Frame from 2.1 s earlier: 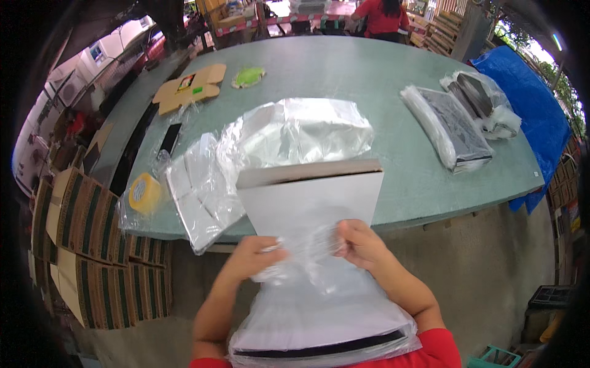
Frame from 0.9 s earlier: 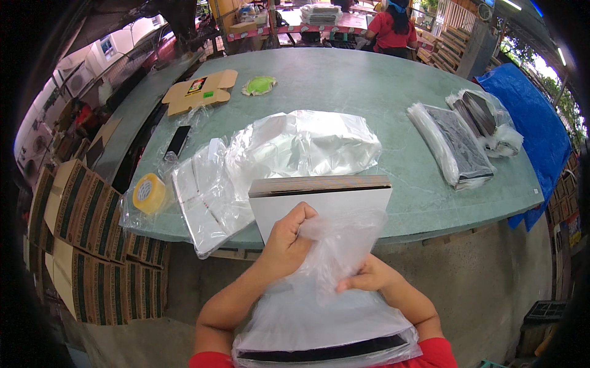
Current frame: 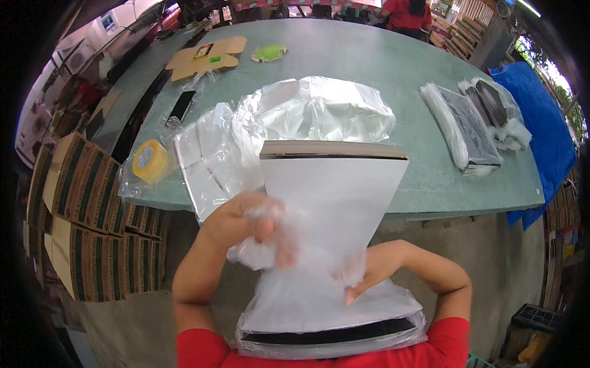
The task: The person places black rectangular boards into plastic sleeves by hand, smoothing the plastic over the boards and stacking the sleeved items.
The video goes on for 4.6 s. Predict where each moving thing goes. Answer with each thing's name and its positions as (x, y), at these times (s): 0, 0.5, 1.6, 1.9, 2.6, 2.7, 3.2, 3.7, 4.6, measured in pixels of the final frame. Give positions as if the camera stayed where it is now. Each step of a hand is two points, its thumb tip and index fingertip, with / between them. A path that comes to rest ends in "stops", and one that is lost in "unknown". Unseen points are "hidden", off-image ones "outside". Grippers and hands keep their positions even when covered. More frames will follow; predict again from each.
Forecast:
black-and-white rectangular board: (329, 204) (329, 204) (319, 202) (328, 248) (322, 287) (325, 313) (331, 299) stops
clear plastic sleeve: (318, 248) (358, 251) (319, 179) (331, 228) (322, 289) (325, 316) (331, 306) stops
clear plastic sleeve: (251, 253) (255, 237) (252, 246) (251, 259) (242, 258) (249, 254) (316, 212) (320, 238) (339, 226)
left hand: (289, 242)/(286, 251) (300, 301)/(298, 294) (234, 181)/(245, 149) (238, 234)/(251, 213) (281, 346)/(298, 341) (312, 315)/(319, 313) (300, 179)/(299, 147) (301, 223)/(292, 179) (251, 239)/(250, 236)
right hand: (359, 285)/(350, 279) (385, 221)/(384, 214) (405, 178)/(397, 144) (422, 228)/(417, 204) (396, 325)/(363, 334) (335, 317)/(313, 303) (320, 214)/(314, 207) (355, 232)/(332, 215) (408, 197)/(386, 199)

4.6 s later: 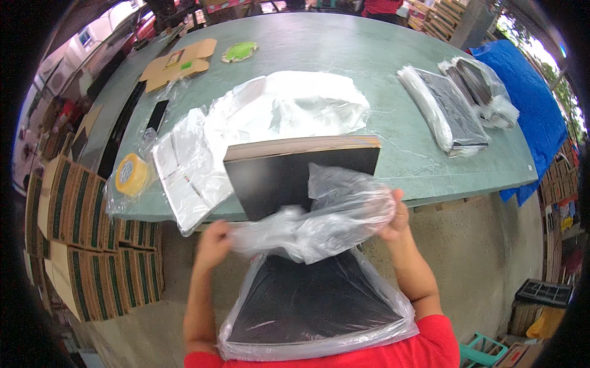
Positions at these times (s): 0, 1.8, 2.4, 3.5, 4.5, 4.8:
black-and-white rectangular board: (300, 193) (300, 193) (300, 193) (300, 233) (308, 253) (312, 255)
clear plastic sleeve: (318, 223) (337, 237) (308, 227) (302, 217) (309, 253) (313, 255)
clear plastic sleeve: hidden (224, 277) (208, 235) (252, 262) (221, 279) (228, 266)
left hand: (235, 241)/(233, 238) (265, 239)/(278, 234) (257, 253)/(252, 251) (219, 231)/(221, 202) (222, 256)/(236, 234) (263, 253)/(261, 250)
right hand: (387, 189)/(364, 192) (368, 286)/(344, 290) (371, 232)/(374, 227) (404, 201)/(393, 176) (389, 240)/(381, 232) (351, 243)/(349, 243)

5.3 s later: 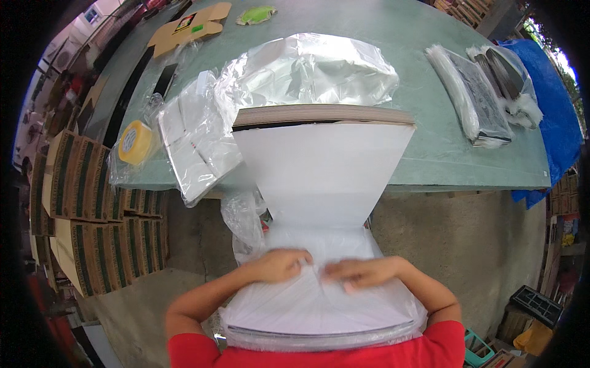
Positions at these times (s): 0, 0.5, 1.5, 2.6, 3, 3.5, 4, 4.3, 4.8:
black-and-white rectangular board: (321, 176) (321, 176) (321, 176) (321, 176) (321, 176) (321, 176) (320, 178) (322, 207) (323, 275)
clear plastic sleeve: (244, 221) (307, 203) (321, 207) (322, 227) (380, 224) (326, 215) (321, 149) (327, 185) (324, 279)
left hand: (295, 270)/(303, 266) (299, 166)/(308, 160) (289, 196)/(277, 193) (305, 203)/(310, 210) (269, 251)/(269, 260) (266, 235)/(263, 234) (222, 154)/(232, 126) (214, 199)/(230, 176) (271, 225)/(272, 225)
right hand: (352, 292)/(331, 282) (320, 202)/(318, 182) (352, 191)/(353, 196) (354, 264)/(338, 260) (410, 229)/(388, 233) (402, 226)/(399, 220) (419, 158)/(407, 121) (429, 197)/(422, 180) (376, 218)/(374, 217)

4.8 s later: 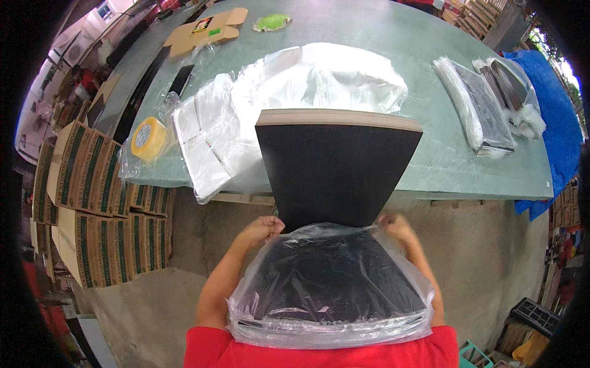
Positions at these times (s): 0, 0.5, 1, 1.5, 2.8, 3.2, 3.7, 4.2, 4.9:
black-and-white rectangular board: (330, 279) (327, 285) (333, 281) (345, 273) (345, 273) (325, 283) (339, 276) stops
clear plastic sleeve: (330, 283) (328, 291) (327, 293) (328, 282) (343, 283) (325, 290) (337, 283) stops
clear plastic sleeve: hidden hidden hidden (337, 84) (325, 54) (275, 220) (318, 180) (330, 201) (348, 204)
left hand: (281, 227)/(282, 227) (281, 226)/(275, 223) (306, 269)/(310, 259) (297, 239)/(296, 232) (302, 35)/(298, 27) (279, 245)/(280, 235) (273, 149)/(284, 155) (291, 180)/(282, 171) (257, 221)/(258, 216)
right hand: (384, 227)/(382, 225) (361, 259)/(352, 254) (354, 276)/(339, 265) (388, 101)/(393, 109) (420, 166)/(400, 153) (334, 272)/(325, 244) (377, 184)/(344, 166) (357, 183)/(355, 187) (439, 161)/(430, 169)

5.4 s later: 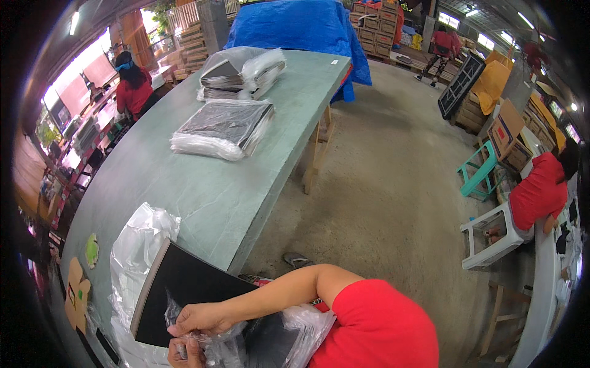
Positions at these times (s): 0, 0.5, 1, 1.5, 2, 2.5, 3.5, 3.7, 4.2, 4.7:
black-and-white rectangular board: (194, 287) (194, 287) (194, 287) (194, 287) (194, 287) (194, 287) (196, 318) (217, 329) (245, 342) (287, 340)
clear plastic sleeve: (212, 345) (212, 351) (176, 359) (200, 338) (233, 350) (215, 317) (181, 314) (213, 328) (245, 344) (296, 342)
left hand: (186, 342)/(189, 348) (169, 345)/(172, 343) (161, 362)/(153, 361) (160, 343)/(159, 336) outside (209, 365)/(206, 367) (162, 359)/(142, 343) outside (238, 354)/(240, 353) (258, 350)/(256, 345)
right hand: (176, 338)/(189, 340) (185, 334)/(188, 332) (184, 336)/(191, 335) (176, 338)/(185, 342) (223, 312)/(235, 320) (260, 294)/(256, 284) (218, 244)/(184, 247) (238, 268)/(220, 265) (261, 288)/(266, 287) (275, 331)/(272, 333)

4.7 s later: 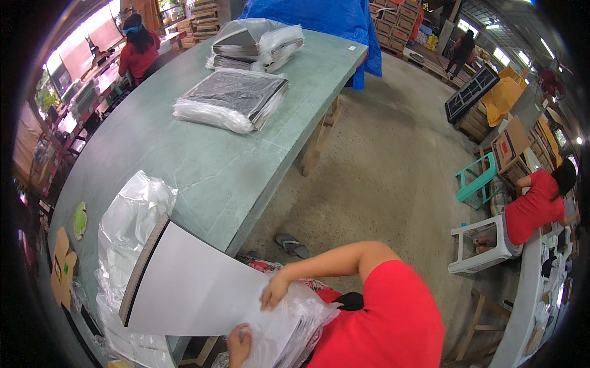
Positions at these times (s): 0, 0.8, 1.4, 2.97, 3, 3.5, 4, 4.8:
black-and-white rectangular board: (275, 327) (258, 347) (258, 347) (258, 347) (258, 347) (258, 347) (258, 347) hidden
black-and-white rectangular board: (194, 285) (194, 285) (194, 285) (194, 285) (194, 285) (177, 308) (241, 301) (273, 336)
clear plastic sleeve: (284, 329) (264, 350) (264, 350) (264, 350) (264, 350) (264, 350) (264, 350) hidden
clear plastic sleeve: hidden (186, 329) (182, 335) (196, 317) (198, 324) (125, 341) (235, 307) (277, 340)
left hand: (246, 337)/(244, 331) (169, 319)/(169, 320) (197, 322)/(197, 326) (211, 349)/(202, 348) (215, 352)/(205, 351) (134, 350)/(120, 339) (214, 345)/(219, 342) (239, 340)/(237, 334)
right hand: (264, 318)/(261, 319) (222, 307)/(220, 301) (191, 298)/(206, 303) (238, 269)/(226, 268) (238, 274)/(225, 273) (191, 233)/(156, 233) (263, 264)/(262, 262) (253, 271)/(254, 272)

